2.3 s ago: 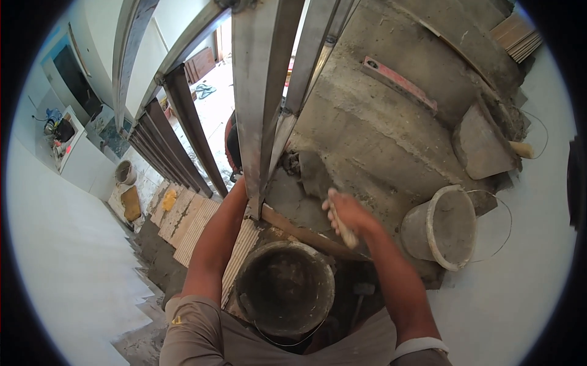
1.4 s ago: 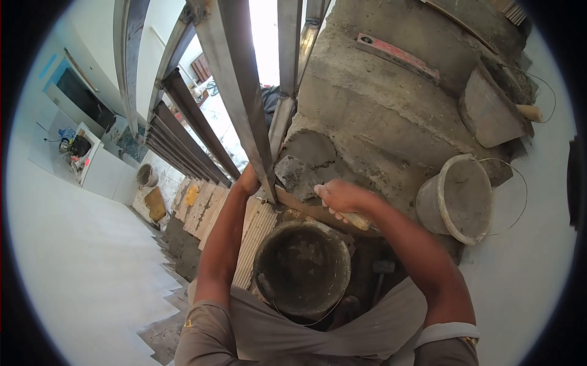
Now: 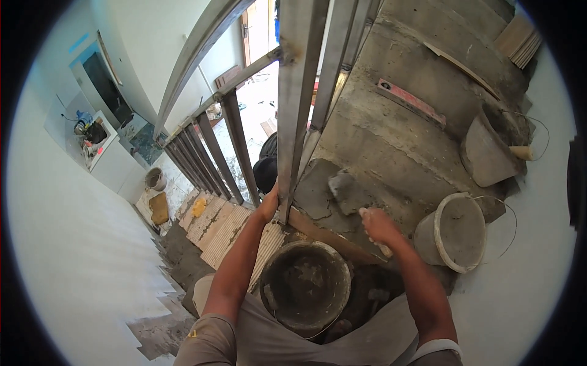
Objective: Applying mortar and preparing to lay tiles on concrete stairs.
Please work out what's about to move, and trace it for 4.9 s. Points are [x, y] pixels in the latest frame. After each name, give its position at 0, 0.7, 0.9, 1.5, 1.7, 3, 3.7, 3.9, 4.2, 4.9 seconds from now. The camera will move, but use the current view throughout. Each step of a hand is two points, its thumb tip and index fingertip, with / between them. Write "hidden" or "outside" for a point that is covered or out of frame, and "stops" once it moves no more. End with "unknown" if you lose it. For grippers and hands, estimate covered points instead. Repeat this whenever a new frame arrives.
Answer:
trowel with wooden handle: [356, 205] [353, 172] [344, 163] [346, 159] [371, 199] [322, 290] [319, 292] [338, 290] [324, 294] [321, 298]
mortar bucket with dark interior: [305, 286] [305, 286] [305, 286] [305, 286] [305, 286] [320, 288] [320, 282] [318, 287] stops
left hand: [276, 180]/[287, 179] [271, 179]/[293, 180] [269, 182]/[291, 182] [251, 187]/[267, 185] [254, 213]/[261, 212] [294, 289]/[295, 267] [302, 285]/[302, 262] [296, 286]/[296, 261] [299, 288]/[298, 262] [298, 291]/[301, 266]
right hand: [358, 214]/[361, 224] [367, 190]/[369, 181] [352, 173]/[350, 167] [355, 169]/[354, 164] [380, 212]/[381, 199] [309, 291]/[319, 281] [322, 300]/[325, 297] [333, 298]/[335, 296] [322, 300]/[323, 300] [324, 310]/[328, 307]

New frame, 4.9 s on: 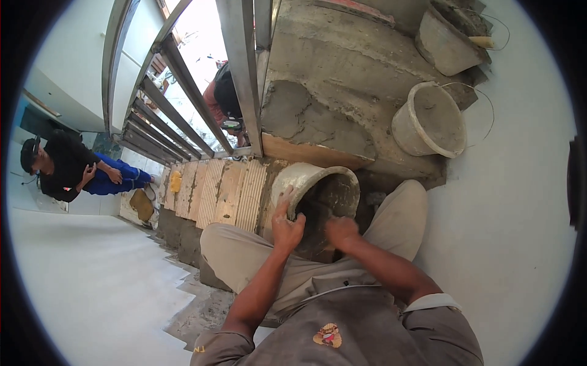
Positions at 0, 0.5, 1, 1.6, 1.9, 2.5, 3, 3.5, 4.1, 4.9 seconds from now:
trowel with wooden handle: [323, 218] [324, 230] [286, 222] [362, 117] [367, 166] [286, 210] [298, 204] [318, 186] [323, 186] [335, 199]
mortar bucket with dark interior: [316, 206] [317, 208] [296, 196] [293, 196] [296, 197] [298, 197] [308, 199] [315, 198] [317, 198] [319, 201]
left hand: [299, 215]/[292, 190] [297, 225]/[291, 199] [272, 222]/[257, 209] [270, 219]/[257, 207] [272, 218]/[260, 206] [272, 218]/[258, 205] [286, 216]/[274, 200] [291, 211]/[281, 194] [294, 211]/[281, 194] [292, 219]/[286, 198]
right hand: [330, 229]/[333, 225] [319, 241]/[324, 241] [287, 235]/[289, 235] [368, 145]/[375, 139] [364, 182]/[370, 170] [293, 228]/[294, 226] [307, 214]/[307, 205] [320, 198]/[322, 192] [324, 203]/[324, 200] [334, 212]/[337, 207]

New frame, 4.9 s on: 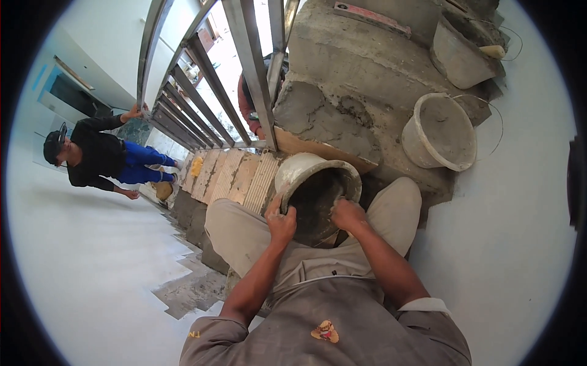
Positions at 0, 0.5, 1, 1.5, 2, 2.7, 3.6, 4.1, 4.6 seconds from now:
trowel with wooden handle: [338, 199] [301, 223] [282, 205] [386, 152] [394, 129] [382, 152] [357, 149] [342, 119] [339, 107]
mortar bucket with dark interior: [317, 195] [287, 177] [259, 183] [159, 191] [134, 207] [114, 189] hidden hidden hidden
left hand: [290, 209]/[287, 188] [269, 222]/[267, 200] [227, 220]/[212, 206] [157, 234]/[152, 233] [136, 231]/[141, 220] [99, 202]/[104, 204] [289, 220]/[279, 204] [236, 235]/[211, 229] [242, 241]/[215, 232]
right hand: [335, 211]/[339, 208] [290, 229]/[290, 225] [304, 235]/[292, 229] [377, 166]/[386, 158] [384, 139]/[394, 134] [383, 158]/[378, 164] [359, 157]/[363, 162] [342, 117]/[344, 129] [342, 120]/[344, 120]

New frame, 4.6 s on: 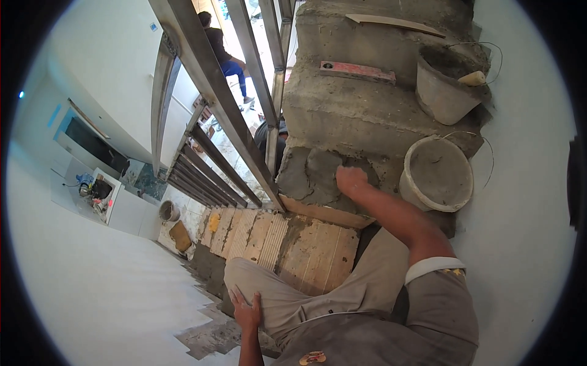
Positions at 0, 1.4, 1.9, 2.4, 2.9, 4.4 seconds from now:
trowel with wooden handle: [338, 167] [340, 178] [317, 198] [293, 198] [362, 195] [289, 182]
right hand: [341, 178]/[344, 177] [344, 188]/[347, 191] [316, 210]/[322, 210] [286, 211]/[291, 208] [359, 202]/[357, 207] [281, 191]/[285, 191]

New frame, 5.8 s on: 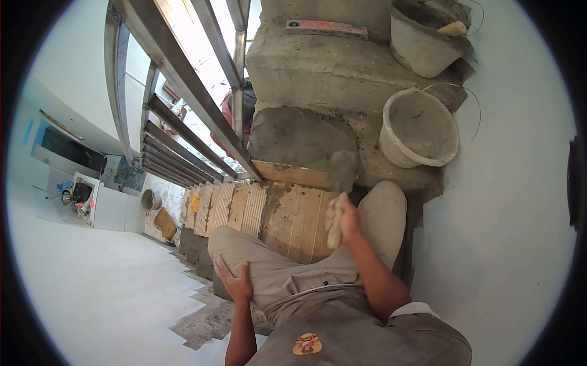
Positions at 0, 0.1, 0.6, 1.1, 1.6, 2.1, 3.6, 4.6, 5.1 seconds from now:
trowel with wooden handle: [340, 188] [344, 184] [325, 171] [290, 219] [307, 184] [336, 167] [274, 129] [280, 153] [319, 157]
right hand: [341, 195]/[330, 206] [345, 178]/[334, 190] [325, 172]/[323, 186] [293, 226]/[299, 228] [315, 192]/[320, 195] [339, 170]/[331, 182] [266, 127]/[269, 136] [279, 153]/[282, 165] [319, 151]/[312, 164]

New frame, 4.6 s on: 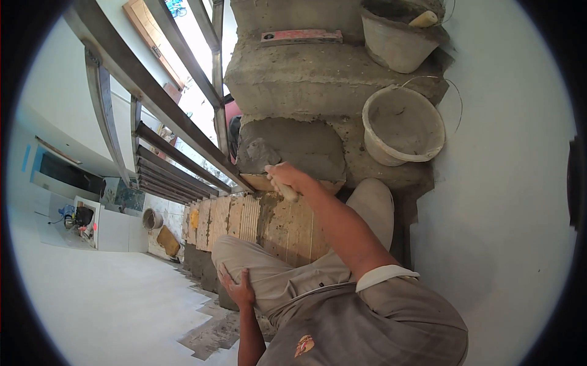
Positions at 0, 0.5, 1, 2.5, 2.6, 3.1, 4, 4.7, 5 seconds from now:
trowel with wooden handle: [268, 165] [306, 165] [346, 176] [336, 242] [318, 239] [276, 221] [322, 224] [340, 213] [343, 214]
right hand: [267, 165]/[271, 176] [305, 159]/[300, 172] [339, 179]/[338, 189] [335, 243]/[335, 253] [318, 249]/[323, 252] [278, 228]/[287, 224] [325, 230]/[326, 232] [332, 220]/[333, 219] [339, 223]/[343, 220]

